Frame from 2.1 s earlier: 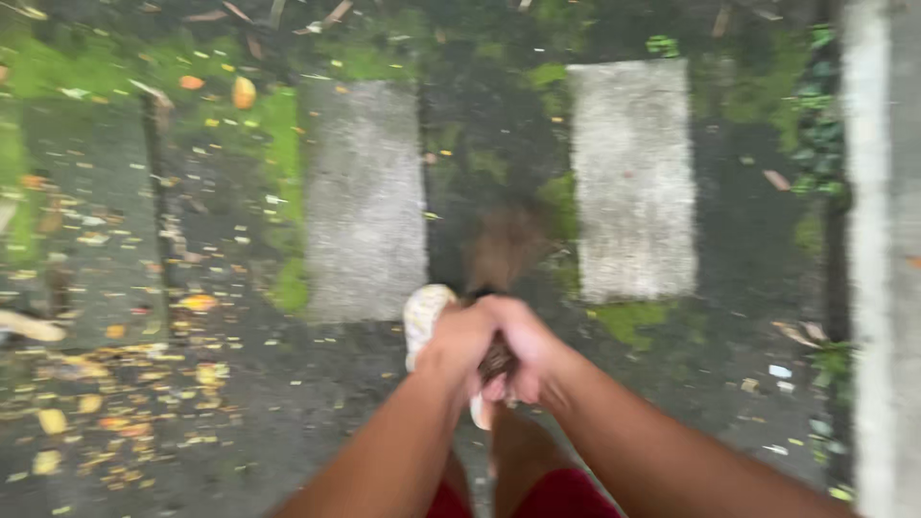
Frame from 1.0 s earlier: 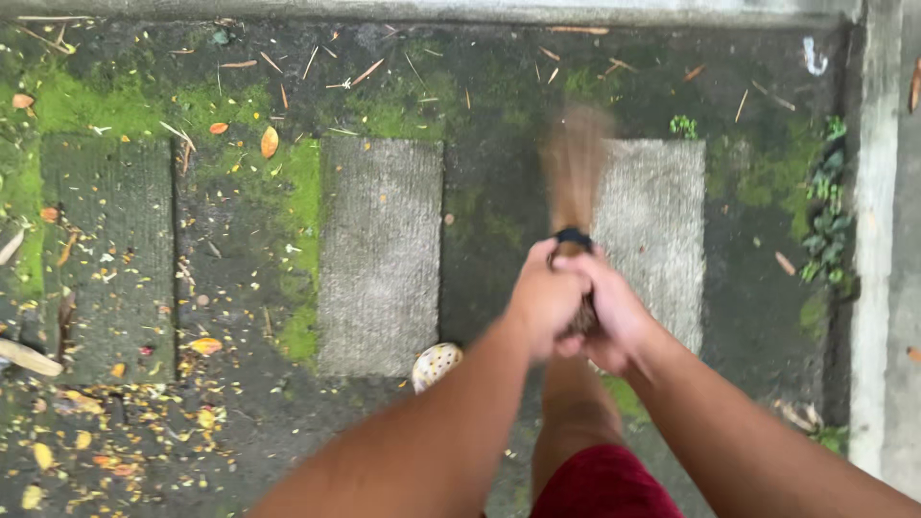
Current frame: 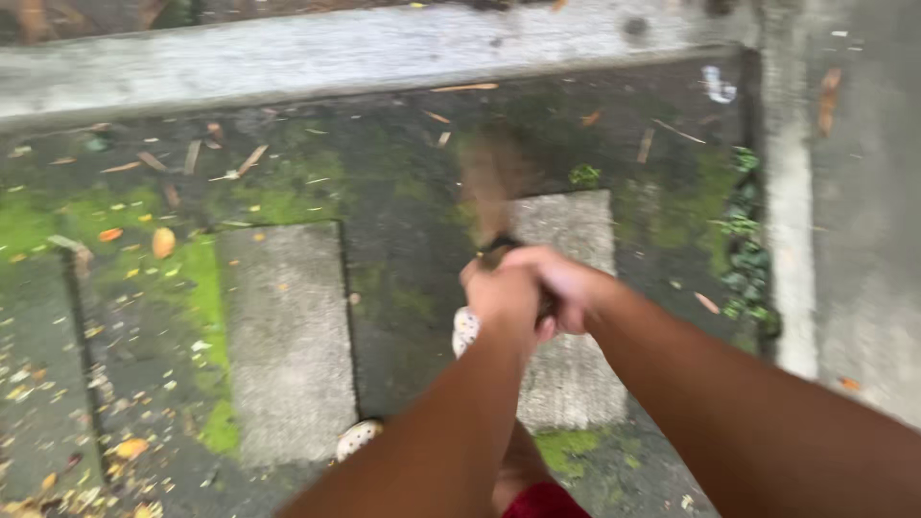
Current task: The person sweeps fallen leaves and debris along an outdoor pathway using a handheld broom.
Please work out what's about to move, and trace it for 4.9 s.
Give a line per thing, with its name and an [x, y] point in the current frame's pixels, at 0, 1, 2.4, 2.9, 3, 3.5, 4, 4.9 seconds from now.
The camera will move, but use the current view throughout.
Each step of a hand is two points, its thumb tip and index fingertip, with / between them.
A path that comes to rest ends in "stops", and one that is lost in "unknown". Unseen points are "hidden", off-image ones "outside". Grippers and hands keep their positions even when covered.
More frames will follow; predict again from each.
stick broom with black band: [497, 233] [401, 227] [658, 133] [549, 161] [408, 167] [292, 199] [286, 234] [141, 147]
small crumpled white plastic scrap: [718, 85] [718, 85] [405, 130] [120, 169] stops
left hand: [525, 267]/[492, 260] [489, 252]/[433, 254] [709, 179]/[618, 171] [560, 190]/[571, 203] [456, 178]/[446, 177] [321, 215]/[324, 217] [298, 266]/[298, 258] [183, 157]/[203, 156]
right hand: [500, 262]/[499, 294] [466, 262]/[434, 235] [738, 153]/[676, 146] [521, 169]/[525, 208] [415, 172]/[423, 206] [270, 218]/[290, 257] [243, 263]/[263, 273] [128, 171]/[172, 198]

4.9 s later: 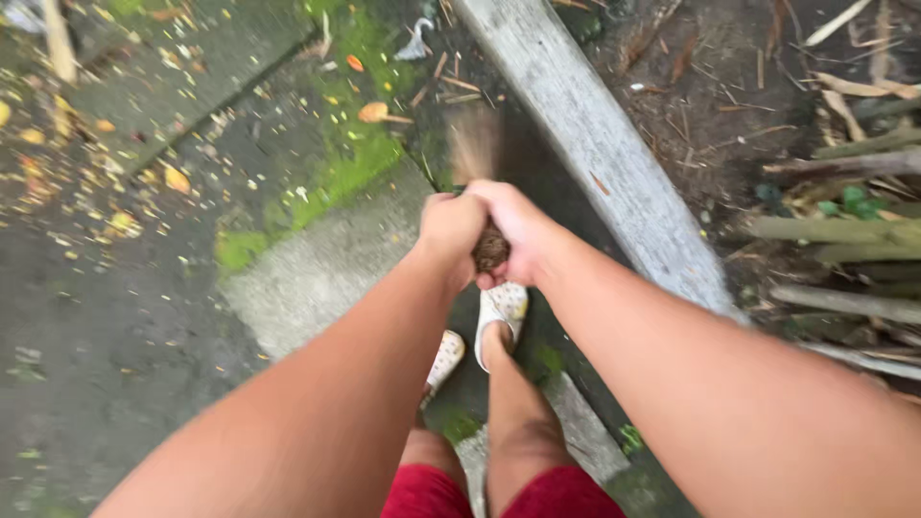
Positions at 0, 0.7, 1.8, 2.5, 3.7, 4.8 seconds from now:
stick broom with black band: [478, 176] [494, 97] [657, 93] [651, 8] outside outside
left hand: [487, 207]/[494, 212] [531, 174]/[470, 133] [713, 144]/[648, 138] [762, 74]/[663, 66] outside outside
right hand: [456, 190]/[450, 225] [536, 170]/[527, 130] [696, 146]/[673, 136] [765, 66]/[701, 30] outside outside/[889, 16]

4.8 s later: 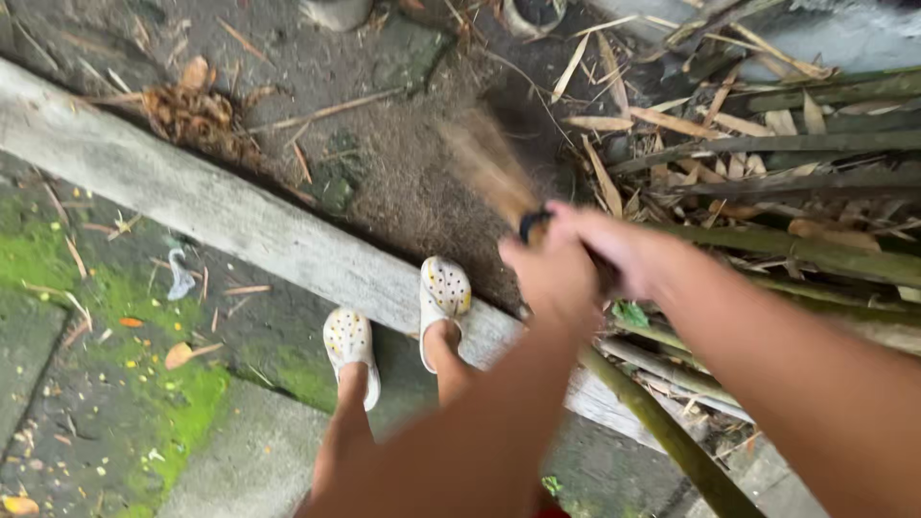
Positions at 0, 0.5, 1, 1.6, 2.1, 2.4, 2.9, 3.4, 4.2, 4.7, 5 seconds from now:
stick broom with black band: [521, 206] [628, 169] [673, 150] [613, 209] [589, 153] [530, 177] [532, 164] [515, 51] [400, 188] [515, 35] [477, 211]
left hand: [559, 229]/[525, 237] [646, 196]/[610, 201] [708, 171]/[668, 176] [645, 242]/[608, 240] [611, 187]/[571, 188] [600, 214]/[545, 206] [611, 186]/[554, 197] [558, 68]/[528, 84] [478, 220]/[424, 213] [547, 58]/[503, 53] [495, 248]/[473, 238]
right hand: [561, 236]/[548, 230] [635, 184]/[620, 209] [686, 174]/[671, 194] [627, 243]/[617, 242] [592, 172]/[569, 189] [582, 220]/[546, 186] [586, 200]/[552, 177] [532, 56]/[523, 95] [457, 233]/[439, 191] [525, 45]/[514, 81] [485, 238]/[483, 235]

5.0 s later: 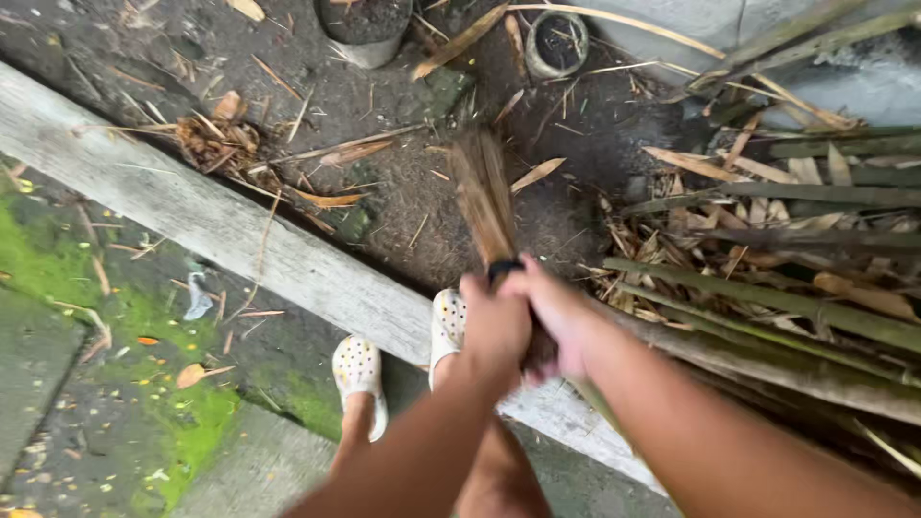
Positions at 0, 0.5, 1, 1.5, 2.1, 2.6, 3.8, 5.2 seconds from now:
stick broom with black band: [498, 252] [519, 256] [514, 127] [407, 281] [304, 300] [142, 305] [209, 442] outside
clump of shriveled brown leaves: [219, 142] [219, 142] [219, 142] [219, 142] [219, 142] [4, 94] hidden hidden
left hand: [515, 290]/[492, 277] [545, 296]/[521, 280] [553, 148]/[517, 151] [462, 347]/[420, 332] [352, 359]/[316, 334] [200, 328]/[160, 315] [208, 445]/[238, 407] outside
right hand: [505, 282]/[502, 275] [532, 279]/[515, 303] [542, 162]/[533, 147] [432, 361]/[422, 288] [330, 382]/[345, 298] [177, 365]/[202, 283] [146, 454]/[167, 473] outside

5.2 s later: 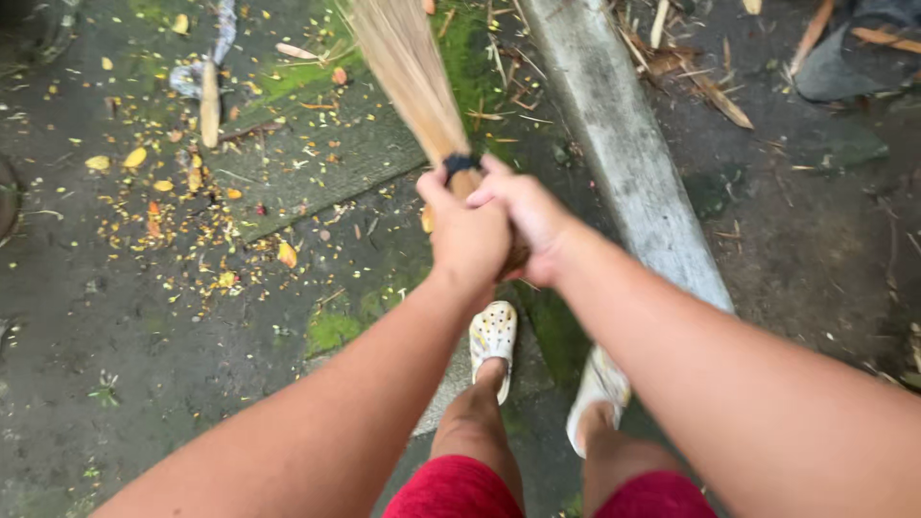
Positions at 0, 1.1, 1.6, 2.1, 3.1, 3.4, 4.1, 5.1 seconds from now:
stick broom with black band: [446, 144] [759, 49] outside outside outside outside outside outside
left hand: [496, 193]/[441, 161] [822, 117]/[749, 103] [818, 28]/[747, 44] outside/[693, 19] outside outside outside outside
right hand: [481, 201]/[459, 184] [825, 108]/[770, 87] [789, 50]/[741, 44] outside/[709, 22] outside outside outside outside

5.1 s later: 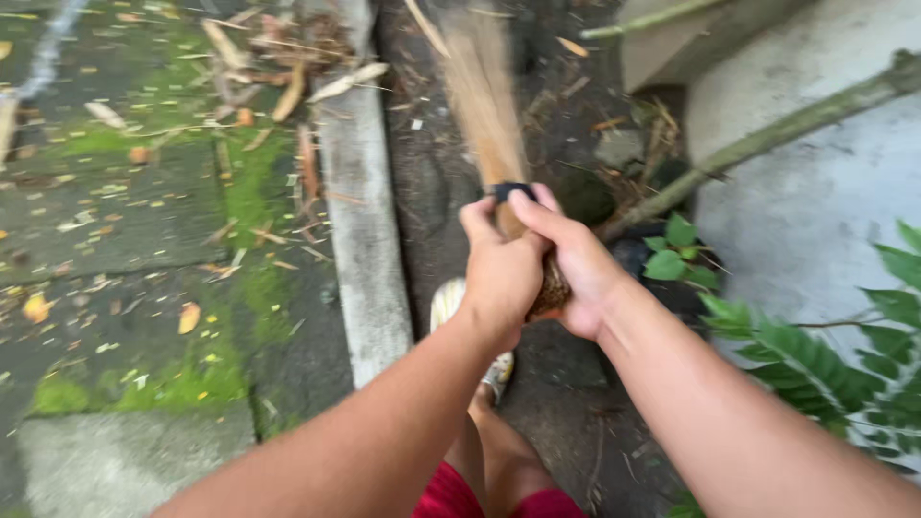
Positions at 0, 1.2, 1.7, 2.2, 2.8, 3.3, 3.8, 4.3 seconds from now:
stick broom with black band: [501, 170] [592, 143] [654, 122] [683, 125] [636, 101] [629, 191] [633, 147] [536, 109]
left hand: [544, 225]/[498, 194] [656, 191]/[593, 180] [685, 145]/[629, 133] [717, 149]/[667, 143] [668, 139]/[617, 130] [641, 170]/[618, 186] [639, 183]/[603, 179] [567, 158]/[525, 140]
right hand: [517, 212]/[507, 190] [645, 187]/[616, 171] [682, 153]/[651, 155] [700, 136]/[660, 144] [662, 121]/[630, 145] [649, 150]/[611, 172] [623, 160]/[597, 187] [555, 149]/[543, 143]

